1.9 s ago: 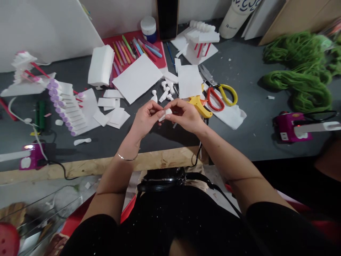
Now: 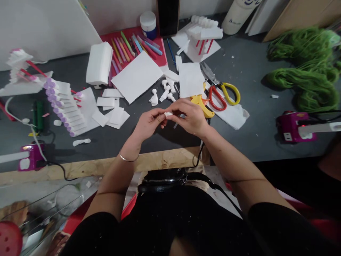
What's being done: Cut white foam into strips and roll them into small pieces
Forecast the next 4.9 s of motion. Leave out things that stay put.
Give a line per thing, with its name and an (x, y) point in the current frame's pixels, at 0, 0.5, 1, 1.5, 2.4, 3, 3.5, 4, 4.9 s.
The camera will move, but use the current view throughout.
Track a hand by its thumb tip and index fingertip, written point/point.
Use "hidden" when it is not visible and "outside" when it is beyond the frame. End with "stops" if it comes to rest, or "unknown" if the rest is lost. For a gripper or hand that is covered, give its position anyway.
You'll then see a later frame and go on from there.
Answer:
left hand: (171, 115)/(168, 117) (171, 116)/(168, 122) (170, 120)/(168, 125) (169, 115)/(166, 124) (167, 117)/(169, 124) (166, 114)/(167, 122) (169, 118)/(165, 125) (164, 113)/(166, 122) (166, 113)/(168, 122)
right hand: (165, 117)/(164, 115) (165, 118)/(165, 116) (166, 124)/(162, 113) (164, 118)/(163, 112) (164, 126)/(161, 114) (164, 122)/(161, 108) (164, 119)/(167, 116) (164, 124)/(161, 109) (164, 119)/(164, 114)

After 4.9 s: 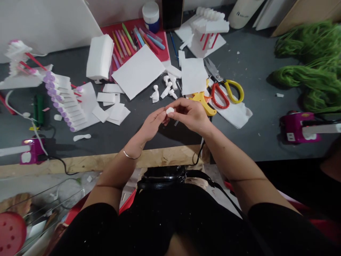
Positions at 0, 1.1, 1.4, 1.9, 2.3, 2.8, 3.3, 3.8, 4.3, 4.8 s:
small white foam roll: (170, 111) (171, 110) (169, 109) (170, 109) (168, 106) (169, 108) (168, 108) (168, 106) (165, 106) (163, 105)
left hand: (166, 110)/(168, 120) (171, 113)/(166, 122) (169, 113)/(167, 120) (167, 114)/(166, 120) (169, 109)/(167, 117) (170, 111)/(170, 116) (168, 112)/(172, 110) (167, 110)/(169, 108) (164, 108)/(168, 108) (161, 108)/(165, 107)
right hand: (165, 115)/(165, 111) (165, 114)/(165, 111) (163, 114)/(164, 110) (163, 113)/(163, 110) (166, 112)/(163, 103) (169, 109)/(163, 103) (167, 112)/(162, 97) (166, 112)/(163, 100) (170, 113)/(161, 100) (170, 118)/(160, 93)

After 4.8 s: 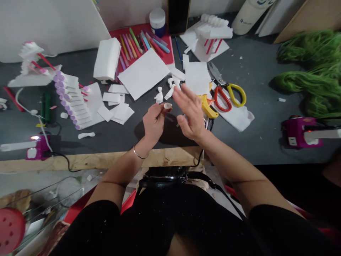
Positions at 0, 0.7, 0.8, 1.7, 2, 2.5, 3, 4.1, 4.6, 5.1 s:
small white foam roll: (168, 106) (170, 108) (172, 112) hidden hidden (158, 85) (155, 85) (156, 96) (152, 96) (152, 96)
bunch of rolled white foam pieces: (172, 87) (172, 87) (172, 87) (172, 87) (172, 87) (172, 87) (164, 87) (161, 93) (158, 96) (157, 95)
left hand: (166, 108)/(169, 108) (173, 112)/(172, 121) (173, 115)/(174, 122) (161, 92)/(159, 96) (161, 93)/(159, 97) (156, 91)/(156, 90) (159, 88)/(157, 90) (165, 98)/(164, 95) (161, 94)/(160, 94) (161, 94)/(160, 94)
right hand: (174, 118)/(165, 94) (170, 113)/(166, 106) (170, 114)/(168, 112) (189, 94)/(182, 94) (187, 98)/(182, 102) (160, 89)/(170, 91) (166, 89)/(166, 92) (166, 101)/(166, 104) (172, 84)/(178, 86) (169, 88)/(169, 89)

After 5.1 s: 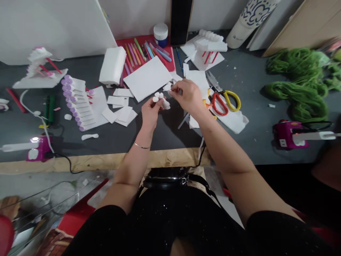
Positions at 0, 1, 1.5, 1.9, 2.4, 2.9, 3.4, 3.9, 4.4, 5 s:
bunch of rolled white foam pieces: (161, 99) (161, 100) (170, 88) (171, 87) (169, 91) stops
thin white foam sheet: (198, 80) (198, 80) (198, 80) (198, 80) (198, 80) (198, 80) (198, 80) (196, 83) (176, 111) (164, 121)
left hand: (163, 98)/(162, 98) (163, 100)/(162, 103) (170, 94)/(164, 89) (166, 90)/(163, 90) (149, 109)/(152, 111) (106, 119)/(108, 117) (152, 101)/(153, 103) (165, 118)/(164, 118) (163, 101)/(153, 83) (149, 130)/(152, 131)
right hand: (170, 93)/(170, 93) (184, 95)/(179, 95) (177, 88)/(178, 89) (186, 81)/(183, 80) (191, 97)/(188, 99) (205, 98)/(198, 96) (222, 94)/(218, 96) (196, 81)/(199, 79) (169, 104)/(172, 104) (190, 114)/(182, 115)

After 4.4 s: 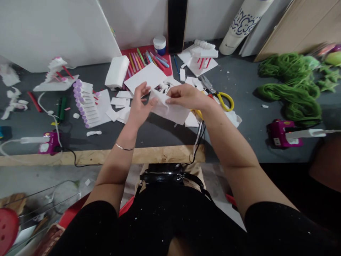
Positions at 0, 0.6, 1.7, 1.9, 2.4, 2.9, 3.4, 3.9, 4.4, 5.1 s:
thin white foam sheet: (169, 109) (159, 119) (158, 130) (156, 131) (156, 131) (156, 131) (156, 130) (151, 128) (166, 111) (164, 120)
yellow hot glue gun: (198, 112) (198, 112) (198, 112) (198, 112) (198, 112) (198, 112) (198, 112) (196, 105) (203, 93) (202, 86)
left hand: (158, 101)/(151, 86) (146, 127)/(149, 129) (146, 138)/(148, 138) (154, 141)/(154, 139) (158, 140)/(158, 141) (156, 140)/(154, 141) (154, 135)/(152, 139) (143, 134)/(141, 136) (160, 118)/(156, 121) (162, 126)/(160, 128)
right hand: (164, 104)/(168, 103) (185, 114)/(178, 115) (173, 135)/(173, 139) (172, 136)/(172, 140) (168, 138)/(165, 139) (168, 136)/(170, 138) (169, 136)/(173, 137) (199, 117)/(203, 111) (207, 105)/(210, 102) (181, 116)/(186, 107)

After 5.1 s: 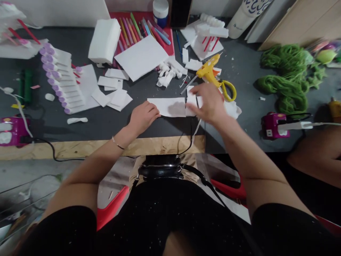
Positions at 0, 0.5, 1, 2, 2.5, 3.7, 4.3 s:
left hand: (161, 116)/(157, 118) (159, 114)/(153, 115) (156, 111)/(148, 115) (151, 112)/(145, 116) (151, 112)/(144, 116) (163, 120)/(170, 117) (169, 132)/(170, 115)
right hand: (183, 104)/(187, 95) (174, 113)/(174, 115) (174, 111)/(178, 114) (176, 111)/(180, 114) (176, 111)/(181, 114) (180, 108)/(180, 105) (173, 117)/(167, 111)

